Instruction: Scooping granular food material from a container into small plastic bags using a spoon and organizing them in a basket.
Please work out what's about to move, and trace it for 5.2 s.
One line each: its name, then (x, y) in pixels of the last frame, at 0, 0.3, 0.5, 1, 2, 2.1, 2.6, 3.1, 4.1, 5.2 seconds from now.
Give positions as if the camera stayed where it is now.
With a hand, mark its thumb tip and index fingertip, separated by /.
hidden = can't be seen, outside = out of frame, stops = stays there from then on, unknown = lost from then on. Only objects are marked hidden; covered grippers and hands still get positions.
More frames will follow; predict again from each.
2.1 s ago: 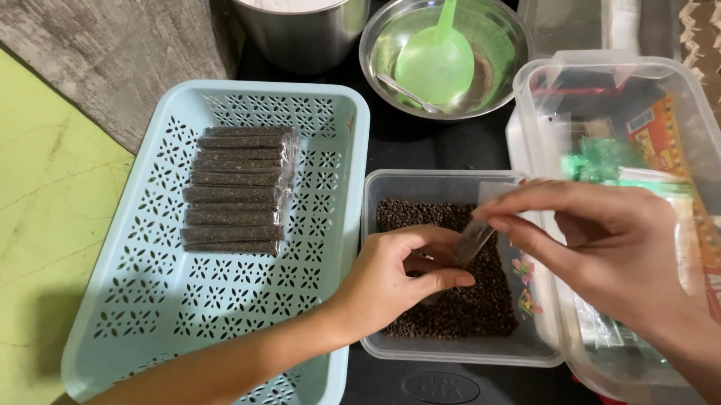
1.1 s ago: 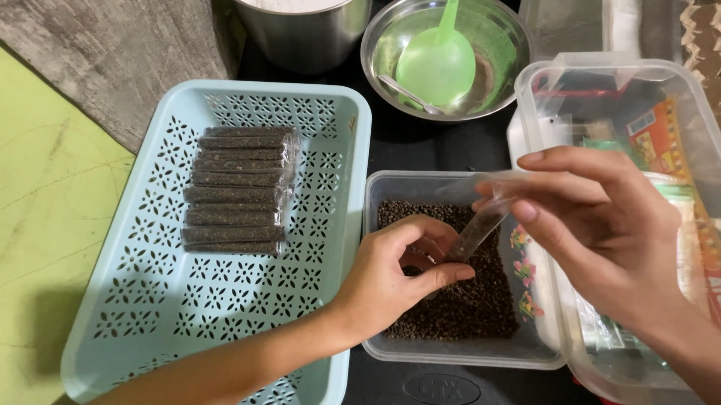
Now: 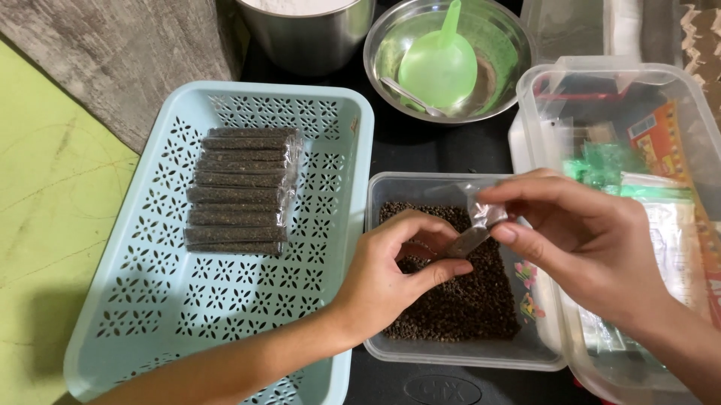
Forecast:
clear plastic bag filled with dark grains: (466, 241) (465, 239) (459, 243) (473, 234) (426, 221) (430, 224) (429, 219) (462, 190) (231, 209) (226, 210)
left hand: (469, 269)/(455, 238) (466, 264)/(449, 236) (435, 233)/(424, 199) (464, 268)/(468, 237) (434, 229)/(423, 217) (436, 232)/(426, 219) (435, 234)/(430, 224) (456, 258)/(451, 240) (474, 337)/(473, 322) (469, 328)/(465, 320)
right hand: (497, 234)/(485, 196) (480, 255)/(466, 221) (495, 241)/(487, 206) (501, 214)/(498, 186) (486, 228)/(456, 229) (489, 216)/(454, 225) (494, 252)/(478, 242) (540, 223)/(517, 210) (271, 201)/(281, 207) (293, 196)/(290, 210)

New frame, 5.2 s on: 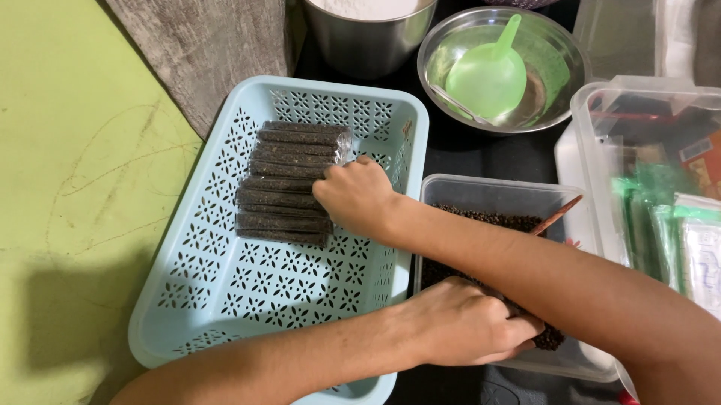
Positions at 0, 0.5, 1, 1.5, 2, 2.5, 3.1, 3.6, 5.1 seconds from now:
clear plastic bag filled with dark grains: (283, 198) (280, 196) (282, 198) (287, 199) (292, 199) (293, 200) (292, 200) (318, 204) (318, 204)
left hand: (522, 332)/(518, 323) (528, 329)/(525, 320) (526, 333)/(514, 318) (317, 197)/(320, 202) (273, 205)/(271, 190) (270, 202)/(268, 199) (271, 204)/(272, 190) (309, 193)/(305, 190) (507, 274)/(528, 272)
right hand: (345, 191)/(340, 204) (339, 193)/(331, 197) (340, 182)/(353, 184) (358, 192)/(354, 188) (324, 182)/(326, 173) (322, 180)/(325, 174) (324, 206)/(331, 197) (382, 200)/(394, 195) (609, 220)/(624, 221)

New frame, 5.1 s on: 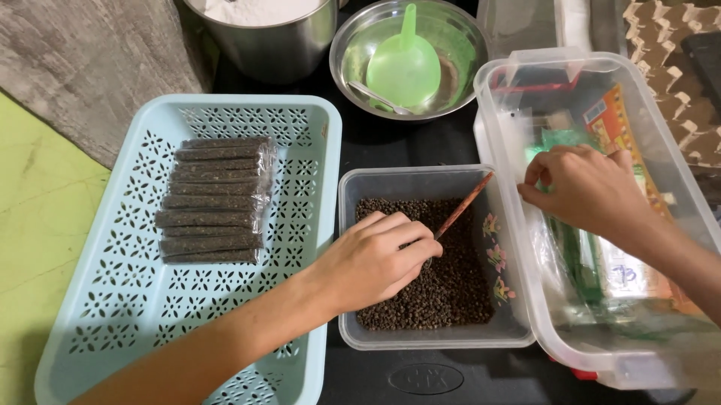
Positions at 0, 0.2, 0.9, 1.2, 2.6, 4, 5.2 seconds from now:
narrow clear plastic bag: (543, 231) (551, 237) (392, 239) (370, 234) (363, 249) (360, 246) (353, 236)
metal spoon with reddish handle: (445, 227) (445, 227) (445, 227) (445, 227) (440, 238) (437, 193) (429, 177)
left hand: (418, 259)/(435, 253) (422, 253)/(443, 243) (369, 229)/(373, 230) (315, 242)/(310, 225) (396, 258)/(399, 234) (397, 257)/(396, 236) (395, 244)/(396, 222)
right hand: (519, 190)/(534, 189) (538, 187)/(550, 186) (396, 238)/(397, 225) (435, 238)/(429, 239) (466, 226)/(450, 221) (462, 191)/(453, 186) (469, 163)/(460, 161)

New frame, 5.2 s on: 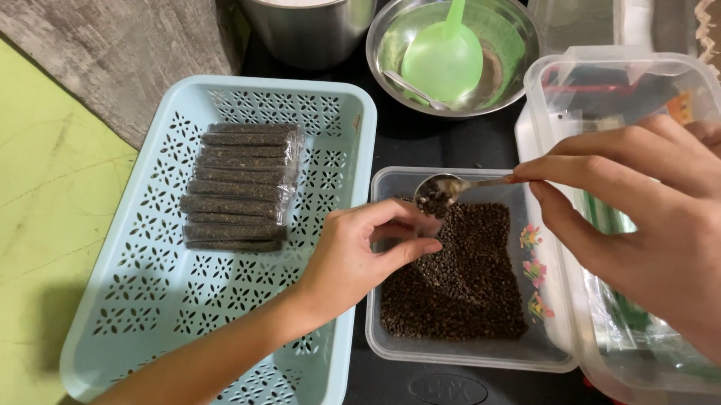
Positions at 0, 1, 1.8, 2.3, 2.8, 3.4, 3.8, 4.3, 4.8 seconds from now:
metal spoon with reddish handle: (482, 183) (459, 239) (510, 208) (495, 191) (487, 188) (457, 238) (474, 230) (501, 181) (493, 186)
left hand: (435, 252)/(436, 229) (446, 263)/(443, 238) (442, 259)/(439, 235) (441, 258)/(439, 232) (439, 253)/(435, 227) stops
right hand: (530, 172)/(521, 168) (484, 230)/(466, 232) (568, 190)/(539, 194) (550, 175)/(521, 181) (548, 173)/(519, 177) (501, 221)/(480, 219) (510, 220)/(489, 229) (559, 164)/(530, 173) (545, 174)/(520, 175)

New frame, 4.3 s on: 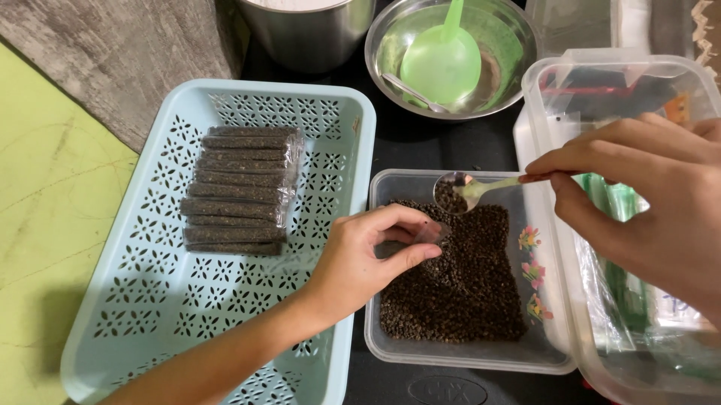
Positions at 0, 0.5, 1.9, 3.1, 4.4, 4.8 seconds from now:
narrow clear plastic bag: (392, 246) (391, 245) (392, 247) (393, 245) (417, 248) (419, 266)
metal spoon with reddish handle: (499, 183) (490, 188) (474, 209) (496, 182) (487, 217) (472, 246)
left hand: (437, 257)/(438, 228) (436, 254)/(436, 231) (438, 255)/(440, 229) (435, 253)/(439, 224) (448, 268)/(446, 210) (453, 281)/(457, 258)
right hand: (556, 166)/(527, 175) (542, 176)/(518, 177) (511, 207)/(490, 204) (547, 174)/(530, 174) (537, 200)/(524, 195) (493, 254)/(487, 246)

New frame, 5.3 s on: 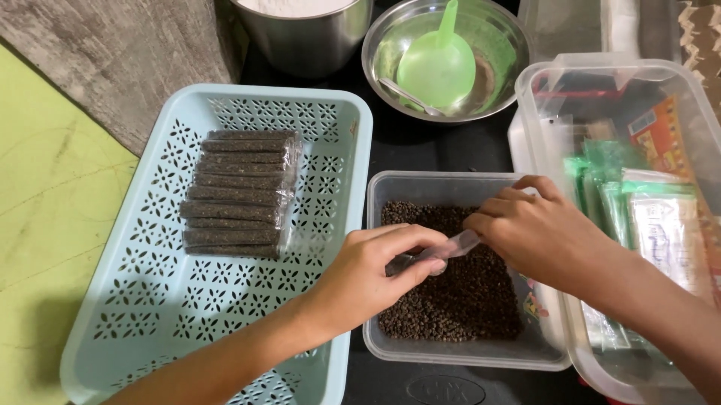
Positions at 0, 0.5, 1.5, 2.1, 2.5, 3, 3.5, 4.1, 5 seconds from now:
narrow clear plastic bag: (411, 261) (408, 256) (409, 250) (410, 250) (410, 250) (411, 252) (413, 250) (414, 249) (412, 241)
metal spoon with reddish handle: (467, 239) (457, 212) (503, 177) (498, 182) (494, 185) (489, 222) (467, 251) (503, 181) (500, 169)
left hand: (442, 266)/(451, 247) (442, 262)/(447, 237) (437, 258)/(442, 233) (435, 259)/(441, 231) (436, 259)/(439, 234) (438, 261)/(442, 237) (438, 258)/(440, 234) stops
right hand: (492, 233)/(470, 227) (502, 210)/(462, 200) (561, 166)/(534, 158) (558, 164)/(532, 157) (562, 171)/(531, 159) (513, 214)/(505, 215) (483, 243)/(477, 244) (557, 178)/(533, 158) (559, 166)/(540, 145)

